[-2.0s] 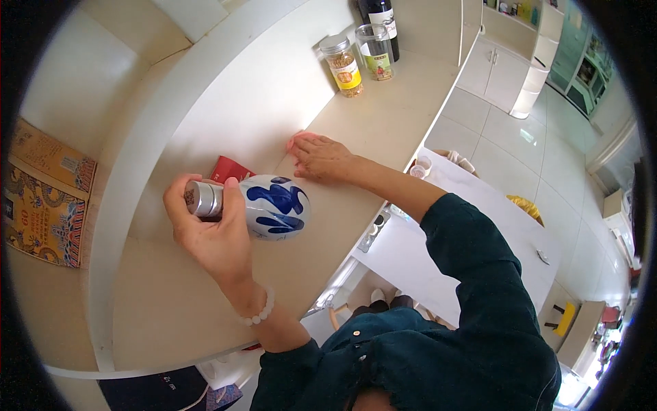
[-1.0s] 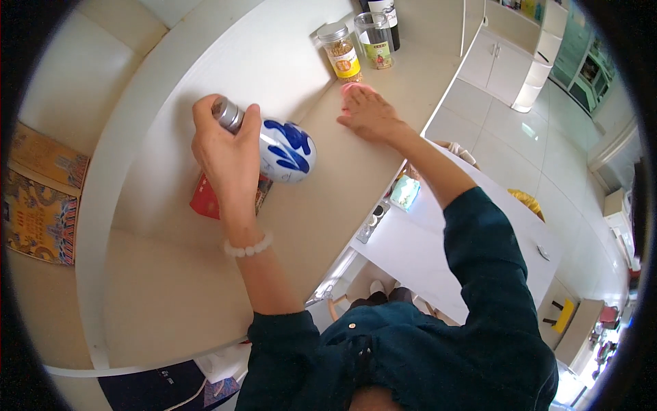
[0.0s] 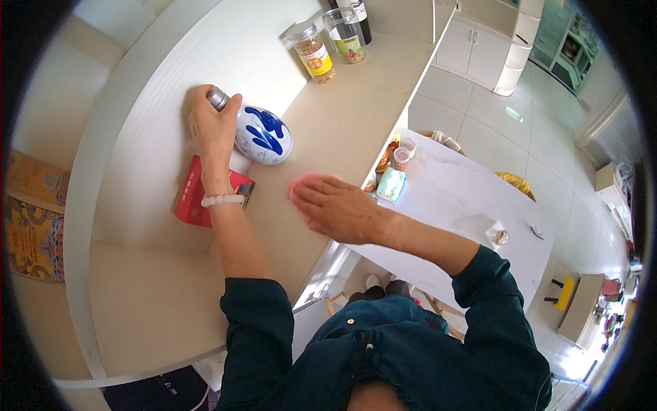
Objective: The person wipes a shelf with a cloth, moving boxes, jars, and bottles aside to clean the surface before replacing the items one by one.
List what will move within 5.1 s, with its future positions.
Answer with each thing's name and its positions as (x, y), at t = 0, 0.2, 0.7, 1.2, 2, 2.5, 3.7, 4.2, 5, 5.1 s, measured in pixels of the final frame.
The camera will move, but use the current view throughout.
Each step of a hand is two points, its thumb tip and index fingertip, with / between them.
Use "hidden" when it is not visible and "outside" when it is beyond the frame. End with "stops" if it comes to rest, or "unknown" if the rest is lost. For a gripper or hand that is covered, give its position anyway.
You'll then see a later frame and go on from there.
pink cloth: (304, 189) (314, 184) (387, 75) (373, 79) (378, 79) (345, 72) (392, 102) (390, 126) (384, 144) (389, 145)
yellow-label jar with silver lid: (312, 53) (312, 53) (312, 53) (312, 53) (309, 56) (325, 70) (385, 178) (381, 194) (345, 172) (347, 170)
left hand: (237, 95)/(215, 89) (239, 97)/(217, 91) (246, 100)/(202, 85) (322, 75)/(291, 71) (333, 67)/(308, 74) (363, 94)/(330, 94) (403, 200)/(390, 178) (402, 211)/(388, 187) (348, 185)/(358, 140) (348, 183)/(359, 140)
right hand: (313, 218)/(299, 192) (327, 214)/(314, 188) (383, 90)/(381, 83) (380, 98)/(373, 90) (382, 93)/(373, 83) (348, 77)/(362, 40) (408, 97)/(396, 80) (392, 139)/(378, 117) (382, 158)/(371, 97) (380, 157)/(374, 101)

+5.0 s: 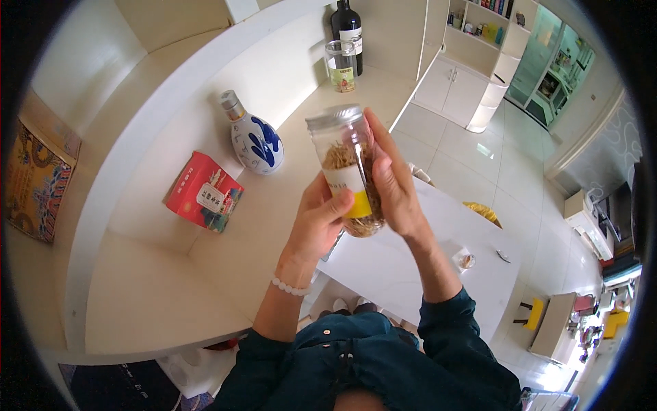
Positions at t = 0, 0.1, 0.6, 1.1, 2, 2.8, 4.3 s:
pink cloth: (376, 156) (380, 158) (327, 157) (361, 179) (356, 133) (324, 98) (384, 102)
yellow-label jar with silver lid: (347, 173) (348, 172) (317, 155) (325, 171) (265, 205) (267, 234) (255, 243)
left hand: (344, 187)/(351, 155) (343, 187)/(351, 155) (306, 163)/(323, 147) (292, 181)/(308, 161) (291, 222)/(266, 197) (303, 252)/(257, 218) (295, 262)/(227, 218)
right hand: (376, 165)/(367, 119) (374, 165)/(369, 122) (328, 194)/(340, 135) (359, 197)/(358, 160) (355, 144)/(359, 123) (307, 110)/(312, 97) (379, 115)/(378, 104)

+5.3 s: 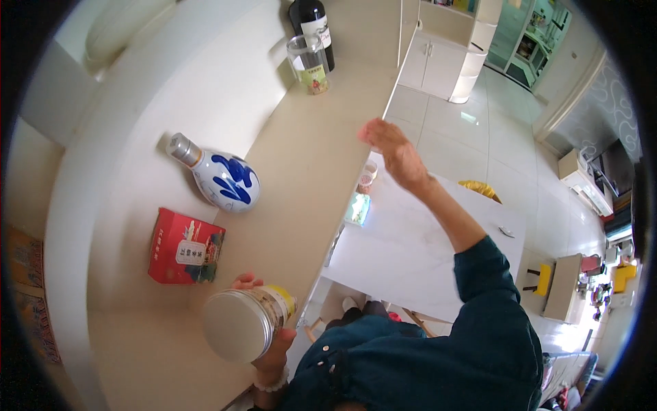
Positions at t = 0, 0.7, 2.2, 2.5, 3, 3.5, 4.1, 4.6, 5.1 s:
pink cloth: (368, 133) (380, 109) (370, 110) (373, 104) (359, 114) (377, 110) (378, 106) (372, 107) (372, 129)
yellow-label jar with silver lid: (249, 321) (247, 322) (245, 315) (248, 316) (245, 320) (248, 312) (239, 310) stops
left hand: (296, 333)/(231, 281) (293, 335)/(232, 283) (290, 324)/(218, 281) (292, 325)/(216, 281) (291, 331)/(216, 284) (291, 325)/(220, 282) (281, 320)/(208, 284) (283, 321)/(207, 283) (283, 318)/(212, 281)
right hand: (383, 137)/(373, 126) (388, 122)/(374, 115) (380, 122)/(369, 116) (367, 118)/(359, 115) (357, 128)/(350, 125) (344, 129)/(337, 121) (351, 122)/(341, 116) (357, 124)/(351, 118) (339, 153)/(330, 145)

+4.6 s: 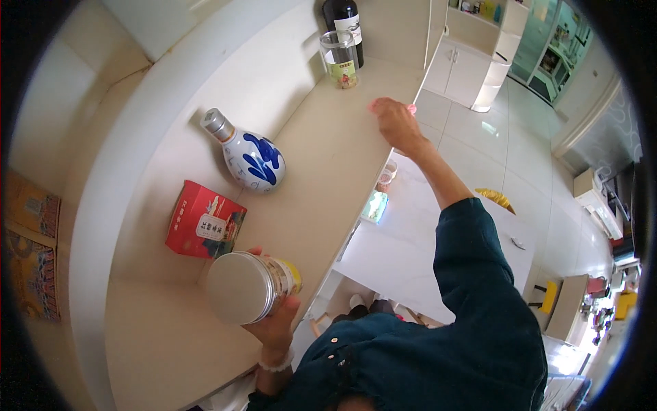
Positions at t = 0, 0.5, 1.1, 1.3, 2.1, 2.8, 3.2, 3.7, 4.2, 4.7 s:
pink cloth: (390, 107) (389, 128) (379, 116) (325, 206) (392, 81) stops
yellow-label jar with silver lid: (254, 286) (257, 285) (247, 283) (254, 282) (253, 278) (295, 101) (262, 117) (260, 125) stops
clear jar with green label: (340, 61) (340, 61) (340, 61) (340, 61) (340, 61) (340, 61) (340, 61) (340, 61) (332, 58) (318, 71)
left hand: (295, 301)/(222, 261) (295, 298)/(227, 260) (292, 292)/(223, 259) (294, 293)/(227, 259) (302, 291)/(237, 255) (333, 282)/(300, 252) (328, 280)/(316, 255) (326, 280)/(318, 256) (333, 282)/(315, 256) (334, 280)/(311, 253)
right hand: (375, 123)/(369, 117) (356, 149)/(348, 141) (359, 130)/(350, 124) (317, 222)/(301, 217) (315, 250)/(276, 186) (301, 133)/(309, 96) (271, 141)/(273, 108) (282, 146)/(282, 100) (320, 73)/(350, 46) (337, 73)/(319, 64)

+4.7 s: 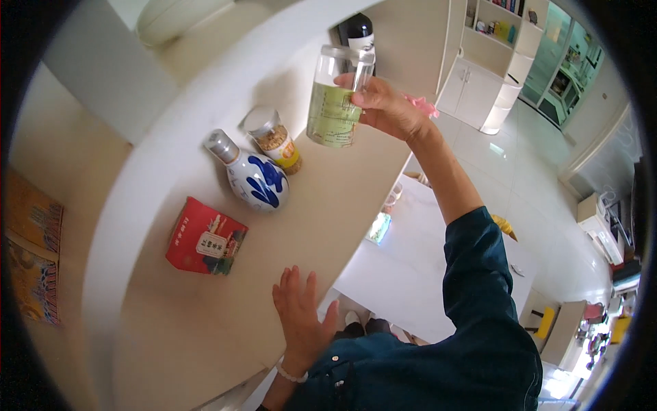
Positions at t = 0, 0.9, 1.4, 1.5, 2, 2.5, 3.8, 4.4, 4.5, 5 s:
pink cloth: (423, 107) (423, 107) (423, 107) (423, 107) (382, 114) (367, 223) (312, 300) (348, 232) (362, 243) (335, 268)
clear jar with green label: (338, 98) (371, 279) (316, 257) (309, 258) (309, 264) (309, 254) (292, 273) (327, 291) (328, 293) (316, 284)
left hand: (334, 303)/(314, 276) (340, 296)/(287, 258) (344, 286)/(289, 239) (335, 287)/(286, 242) (332, 289)/(295, 238) (323, 271)/(302, 229) (292, 285)/(297, 254) (308, 309)/(329, 267) (310, 300)/(318, 256) (342, 310)/(306, 250)
right hand: (357, 97)/(339, 83) (379, 269)/(344, 202) (347, 281)/(314, 200) (354, 202)/(342, 153) (380, 118)/(378, 115) (380, 233)/(367, 199) (323, 311)/(317, 273) (361, 259)/(346, 194) (361, 270)/(361, 206) (334, 294)/(340, 229)

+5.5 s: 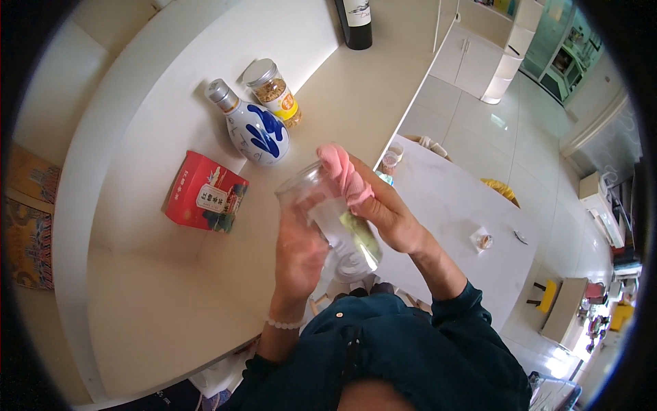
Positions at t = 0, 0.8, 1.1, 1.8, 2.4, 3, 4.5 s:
pink cloth: (344, 175) (334, 227) (381, 99) (352, 64) (394, 59) (393, 46) (393, 46)
clear jar with green label: (332, 222) (284, 240) (296, 250) (286, 253) (284, 244) (282, 235) (307, 68)
left hand: (308, 236)/(312, 187) (274, 270)/(267, 211) (313, 294)/(266, 217) (318, 278)/(259, 221) (316, 270)/(260, 221) (314, 255)/(254, 211) (351, 254)/(325, 222)
right hand: (354, 203)/(337, 158) (343, 239)/(327, 209) (370, 115)/(363, 100) (326, 77)/(329, 62) (363, 68)/(371, 56) (412, 52)/(399, 51) (298, 70)/(307, 34)

